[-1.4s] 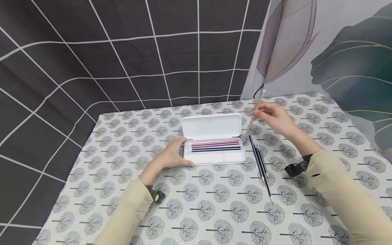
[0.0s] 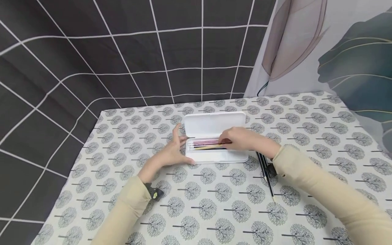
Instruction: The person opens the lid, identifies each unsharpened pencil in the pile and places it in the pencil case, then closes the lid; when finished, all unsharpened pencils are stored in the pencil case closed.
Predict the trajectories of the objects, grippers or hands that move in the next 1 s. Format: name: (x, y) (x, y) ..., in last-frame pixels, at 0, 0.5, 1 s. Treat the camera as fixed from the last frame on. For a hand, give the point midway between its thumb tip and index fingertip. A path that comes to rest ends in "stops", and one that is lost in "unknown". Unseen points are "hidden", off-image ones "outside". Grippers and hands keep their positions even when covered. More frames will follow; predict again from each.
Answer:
left hand: (189, 141) (190, 115) unknown
right hand: (224, 145) (239, 107) unknown

